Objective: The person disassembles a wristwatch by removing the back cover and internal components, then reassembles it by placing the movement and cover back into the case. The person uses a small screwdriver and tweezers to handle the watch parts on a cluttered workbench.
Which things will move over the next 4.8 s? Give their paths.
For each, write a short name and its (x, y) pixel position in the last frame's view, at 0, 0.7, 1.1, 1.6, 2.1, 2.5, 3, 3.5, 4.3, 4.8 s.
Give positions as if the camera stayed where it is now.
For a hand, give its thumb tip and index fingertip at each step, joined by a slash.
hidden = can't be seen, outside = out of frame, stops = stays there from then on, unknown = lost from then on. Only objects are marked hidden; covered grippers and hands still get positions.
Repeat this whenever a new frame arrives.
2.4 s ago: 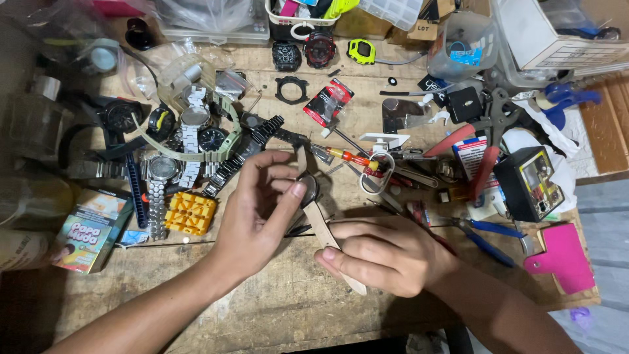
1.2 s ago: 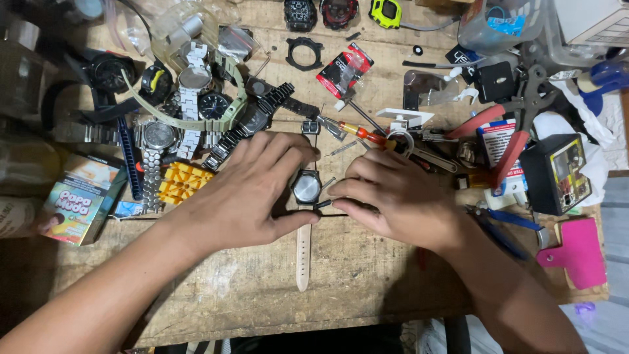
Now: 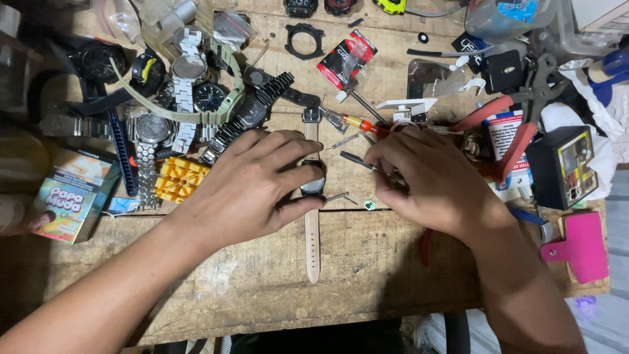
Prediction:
thin silver precision screwdriver: (337, 197) (339, 191) (346, 178) (354, 163) (346, 163) (346, 165) (343, 162) (350, 170) stops
short black stick tool: (355, 158) (353, 156) (353, 156) (356, 158) (355, 156) (357, 156) (353, 153) (354, 155) (355, 154) (372, 140)
left hand: (324, 206)/(321, 178) (317, 200)/(320, 178) (324, 203)/(320, 178) (311, 201)/(323, 176) (324, 204)/(323, 174) (323, 207)/(317, 174) (321, 209)/(315, 183) stops
right hand: (378, 175)/(374, 165) (353, 183)/(359, 184) (377, 167)/(380, 170) (365, 178)/(357, 161) (357, 166)/(361, 156) (354, 163)/(353, 146) (342, 171)/(360, 168) (354, 157)/(368, 153) (351, 159)/(362, 146) (366, 157)/(375, 119)

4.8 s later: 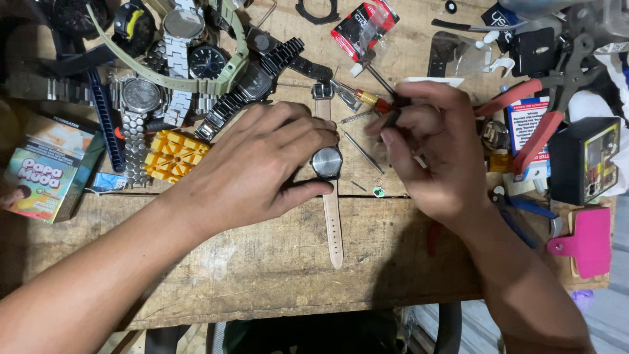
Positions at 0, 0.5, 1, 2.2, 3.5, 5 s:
wristwatch with tan-lined leather strap: (326, 162) (325, 164) (331, 162) (323, 144) (320, 142) (321, 126)
round steel watch back cover: (326, 162) (325, 164) (331, 165) (323, 144) (320, 142) (320, 126)
short black stick tool: (391, 119) (388, 131) (372, 141) stops
white plastic stand: (430, 83) (430, 83) (430, 83) (430, 83) (461, 73) (469, 87)
left hand: (332, 197)/(332, 146) (331, 195)/(339, 143) (318, 182)/(349, 157) (322, 146)/(350, 127) (328, 174)/(349, 123) (325, 156)/(322, 89)
right hand: (386, 138)/(401, 95) (379, 138)/(374, 113) (407, 109)/(412, 91) (454, 144)/(442, 130) (450, 120)/(441, 114) (352, 153)/(340, 176)

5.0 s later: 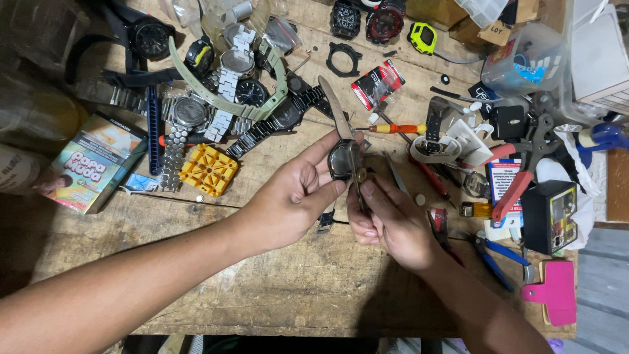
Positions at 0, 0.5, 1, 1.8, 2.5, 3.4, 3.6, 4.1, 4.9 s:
wristwatch with tan-lined leather strap: (343, 160) (343, 162) (344, 168) (345, 166) (323, 173) (323, 173) (323, 171) (324, 172) (326, 167)
round steel watch back cover: (342, 160) (342, 162) (343, 168) (344, 166) (323, 173) (322, 173) (322, 171) (323, 172) (325, 178)
metal case opener with brass wheel: (360, 181) (359, 181) (360, 185) (363, 184) (347, 188) stops
left hand: (344, 186)/(347, 130) (342, 187)/(344, 131) (345, 191)/(358, 141) (348, 192)/(366, 160) (316, 151)/(345, 157) (309, 141)/(347, 164) (309, 138)/(350, 162) (312, 137)/(350, 160) (338, 161)/(342, 161)
right hand: (366, 187)/(352, 206) (358, 188)/(357, 209) (361, 193)/(356, 209) (363, 192)/(354, 207) (356, 193)/(339, 224) (352, 194)/(325, 208) (353, 192)/(327, 206) (352, 192)/(326, 206) (350, 197)/(329, 217)

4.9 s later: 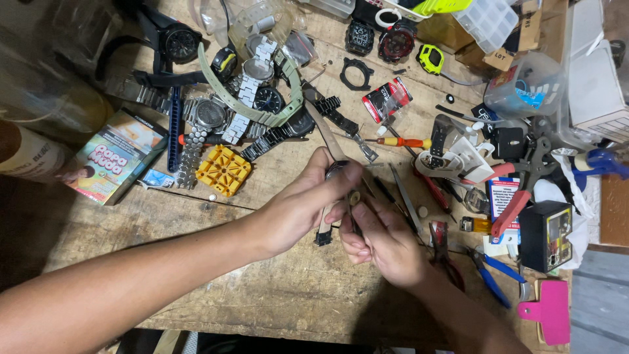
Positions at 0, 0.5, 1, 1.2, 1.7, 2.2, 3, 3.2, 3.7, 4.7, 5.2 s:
wristwatch with tan-lined leather strap: (339, 175) (339, 188) (344, 200) (346, 219) (348, 173) (354, 178) (340, 171) (343, 171) (343, 175) (340, 169) (373, 188)
round steel watch back cover: (338, 185) (339, 188) (343, 202) (343, 193) (343, 173) (347, 177) (332, 169) (337, 171) (338, 176) (334, 170) (371, 190)
thin silver precision screwdriver: hidden hidden hidden hidden (388, 197) (388, 197) (388, 197) (388, 197) (388, 197) (386, 191) (387, 234)
metal case opener with brass wheel: (354, 199) (353, 210) (353, 222) (352, 226) (413, 174) (418, 165) (419, 158) (416, 164) stops
left hand: (352, 170)/(354, 170) (368, 198)/(352, 185) (373, 207)/(348, 199) (375, 240)/(354, 227) (360, 191)/(374, 183) (360, 194)/(375, 181) (354, 167)/(359, 186) (350, 175)/(364, 172) (350, 168)/(364, 173) (360, 173)/(364, 175) (383, 208)/(389, 162)
right hand: (359, 206)/(337, 224) (353, 218)/(344, 180) (361, 221)/(362, 236) (370, 232)/(376, 234) (433, 187)/(430, 185) (425, 175)/(434, 174) (423, 173)/(427, 172) (418, 175)/(419, 170) (407, 181)/(409, 177) (398, 189)/(399, 182) (367, 228)/(376, 189)

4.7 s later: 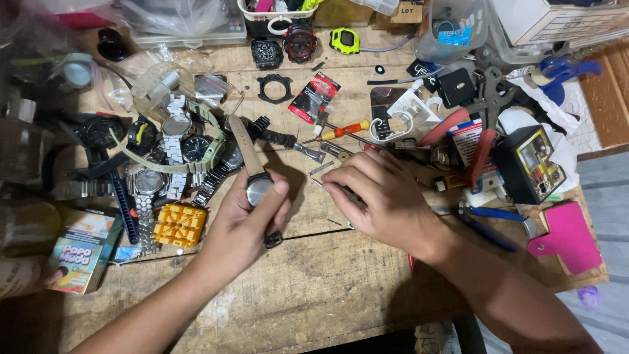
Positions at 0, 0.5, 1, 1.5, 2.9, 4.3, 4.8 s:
wristwatch with tan-lined leather strap: (260, 191) (289, 199) (295, 201) (285, 204) (279, 196) (296, 209) (282, 201)
round steel watch back cover: (259, 192) (293, 200) (315, 197) hidden (310, 198) stops
white plastic movement spacer ring: hidden hidden (295, 200) (284, 205) (276, 196) (293, 210) (328, 185)
thin silver precision screwdriver: (329, 188) (343, 229) hidden hidden (315, 193) (339, 202) (364, 183)
left hand: (281, 187)/(288, 186) (296, 217)/(305, 166) (302, 219)/(314, 170) (287, 208)/(305, 162) (278, 194)/(306, 173) (282, 207)/(317, 180) (282, 207)/(308, 174)
right hand: (326, 187)/(325, 180) (306, 236)/(303, 195) (326, 213)/(321, 193) (326, 194)/(323, 175) (329, 198)/(320, 191) (311, 211)/(319, 209) (340, 193)/(361, 187)

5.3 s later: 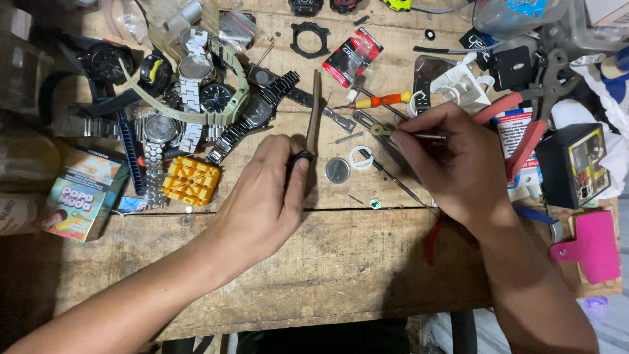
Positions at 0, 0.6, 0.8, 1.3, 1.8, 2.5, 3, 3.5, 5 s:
wristwatch with tan-lined leather strap: (303, 164) (311, 185) (309, 189) (307, 188) (305, 188) (303, 186) (302, 186) (309, 188) (312, 187)
thin silver precision screwdriver: (419, 136) (371, 156) (363, 164) (329, 157) (313, 159) (306, 153) (310, 156) (308, 157) (349, 158)
left hand: (302, 162)/(300, 173) (307, 170)/(305, 152) (317, 165)/(317, 145) (319, 171)/(327, 161) (313, 177)/(308, 180) (307, 172)/(311, 176) (308, 174)/(312, 175) (313, 179)/(307, 183) (312, 181)/(309, 169)
right hand: (397, 135)/(409, 131) (364, 164)/(362, 155) (355, 171)/(351, 164) (344, 182)/(348, 164) (319, 186)/(326, 178) (317, 186)/(323, 178) (316, 185)/(324, 178) (325, 183)/(321, 180) (364, 163)/(368, 160)

